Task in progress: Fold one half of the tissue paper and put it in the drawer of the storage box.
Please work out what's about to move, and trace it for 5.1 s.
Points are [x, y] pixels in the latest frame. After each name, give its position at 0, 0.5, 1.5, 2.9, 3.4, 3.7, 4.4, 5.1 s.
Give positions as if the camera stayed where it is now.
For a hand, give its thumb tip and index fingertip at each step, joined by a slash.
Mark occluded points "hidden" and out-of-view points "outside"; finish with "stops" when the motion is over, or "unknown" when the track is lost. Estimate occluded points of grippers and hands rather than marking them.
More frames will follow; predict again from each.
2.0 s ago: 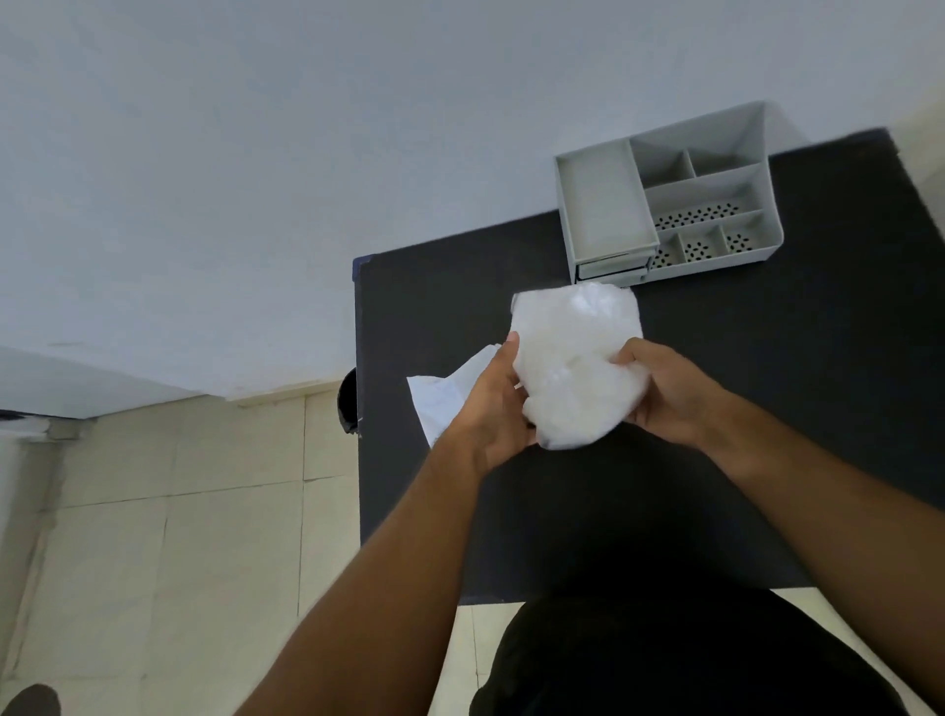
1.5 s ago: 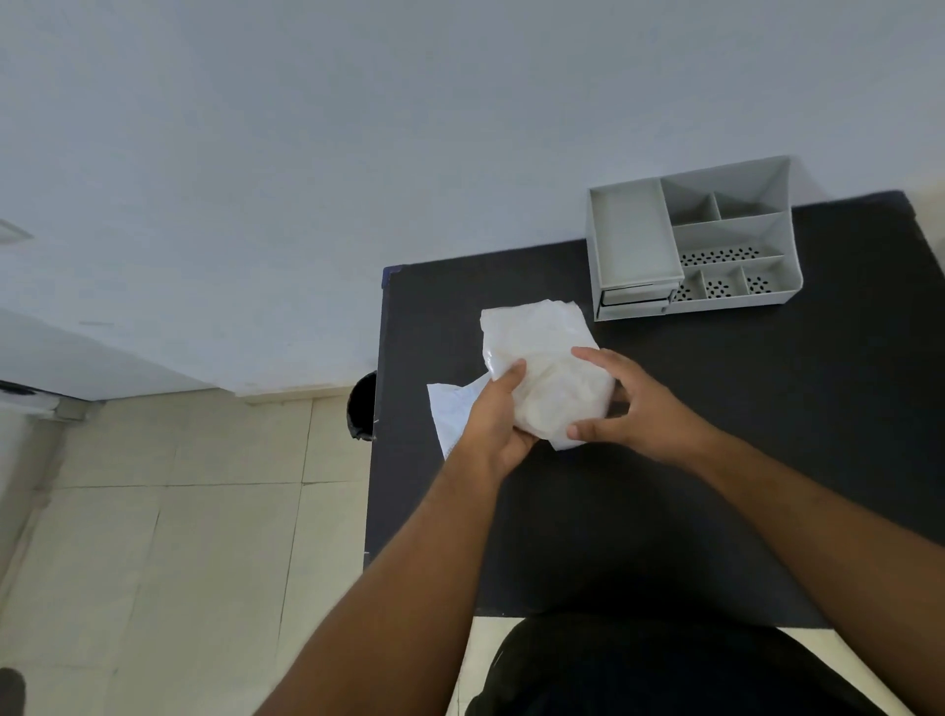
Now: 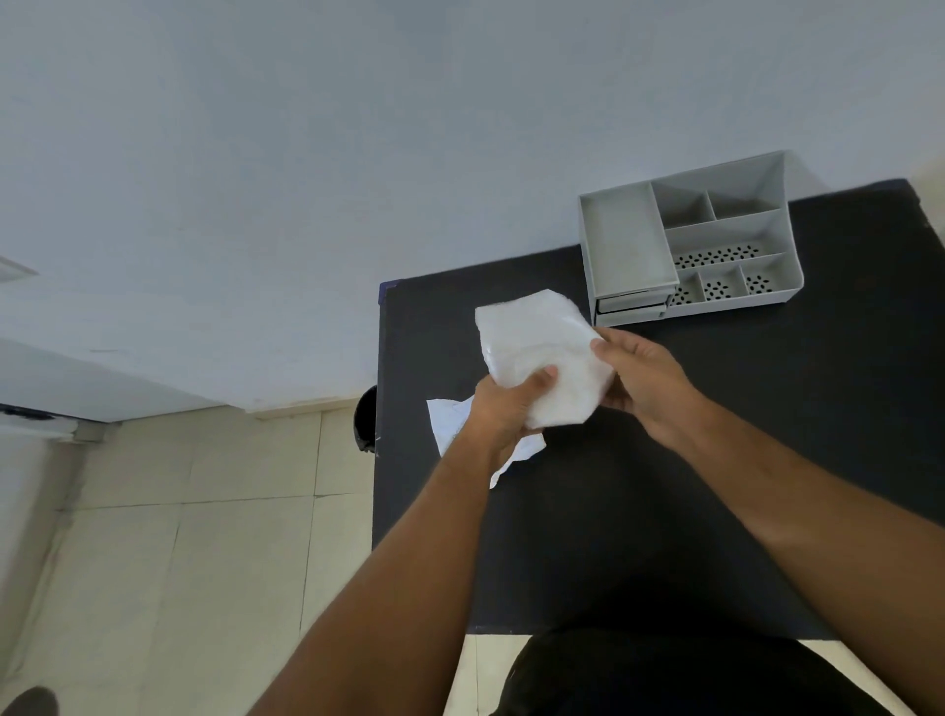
folded white tissue half: [540, 354] [530, 341] [546, 356] [641, 333] [638, 329] [634, 326] [624, 322] [628, 318]
small grey plastic drawer: [632, 306] [627, 300] [645, 348] [636, 348] stops
left hand: [555, 371]/[544, 363] [540, 340]/[520, 339] [559, 357]/[540, 357] [647, 342]/[598, 316] [642, 363]/[604, 320] [650, 375]/[626, 316] [630, 418]/[617, 332] [642, 409]/[620, 318]
right hand: [595, 345]/[588, 332] [624, 300]/[623, 305] [648, 399]/[646, 409] [672, 350]/[675, 319] [654, 354]/[663, 322] [646, 387]/[652, 331] [623, 367]/[626, 313] [618, 362]/[627, 306]

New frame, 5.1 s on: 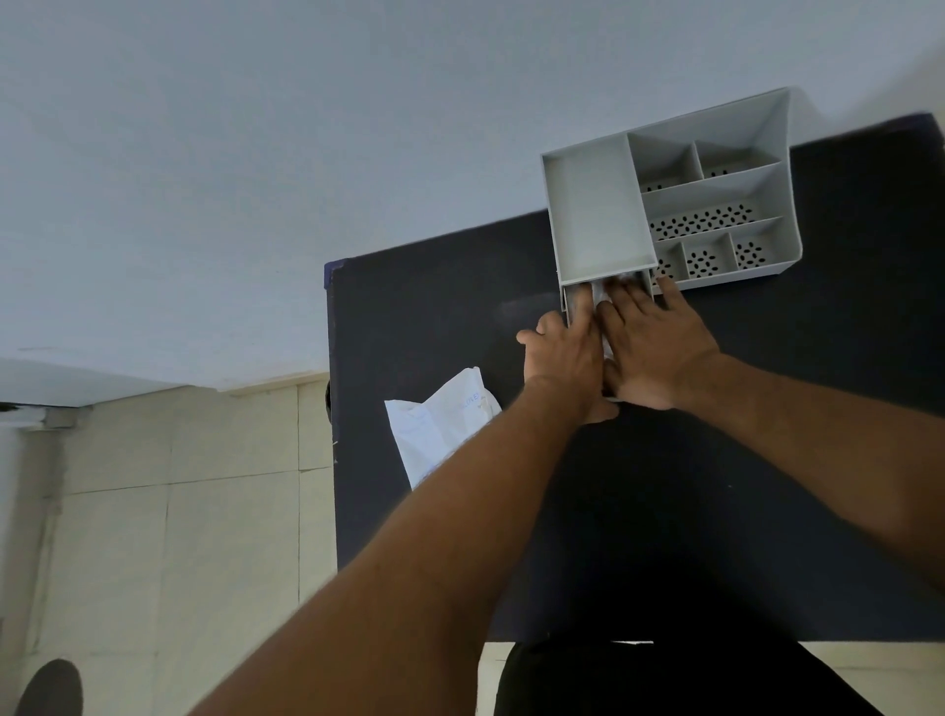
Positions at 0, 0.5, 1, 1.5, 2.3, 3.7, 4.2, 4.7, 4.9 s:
small grey plastic drawer: [607, 340] [607, 340] [607, 330] [608, 319] [605, 313] [607, 305] [607, 304] [604, 293] [604, 288]
left hand: [615, 411]/[590, 306] [618, 393]/[600, 292] [616, 386]/[584, 304] [597, 364]/[578, 305] [589, 358]/[588, 317] [577, 352]/[591, 309] [581, 335]/[600, 293] [581, 304]/[598, 234] [573, 287]/[583, 241]
right hand: [588, 362]/[598, 293] [597, 360]/[600, 288] [600, 361]/[602, 290] [606, 356]/[611, 305] [610, 342]/[600, 289] [618, 332]/[616, 294] [633, 338]/[629, 313] [631, 316]/[621, 287] [635, 287]/[622, 235]

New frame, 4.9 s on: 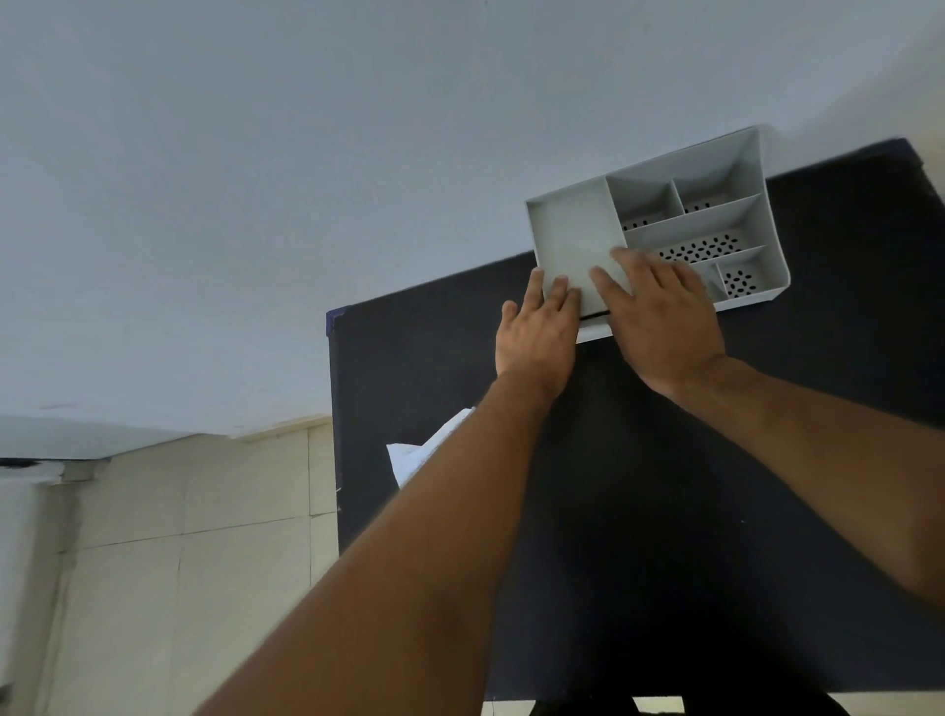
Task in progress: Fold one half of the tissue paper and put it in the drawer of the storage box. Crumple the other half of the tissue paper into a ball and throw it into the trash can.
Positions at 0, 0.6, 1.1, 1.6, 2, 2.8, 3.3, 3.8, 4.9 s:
bluish-white tissue half: [424, 450] [424, 450] [312, 553] [322, 581] [349, 599] outside outside outside [270, 453]
left hand: [564, 325]/[570, 280] [531, 432]/[512, 387] [387, 517]/[405, 497] [414, 561]/[386, 502] [423, 571]/[419, 519] outside outside [140, 660]/[134, 662] [291, 470]/[295, 461]
right hand: [624, 321]/[607, 273] [541, 431]/[531, 378] [422, 528]/[405, 496] [404, 566]/[411, 518] [429, 550]/[418, 507] outside outside [98, 691]/[107, 673] [326, 458]/[331, 447]

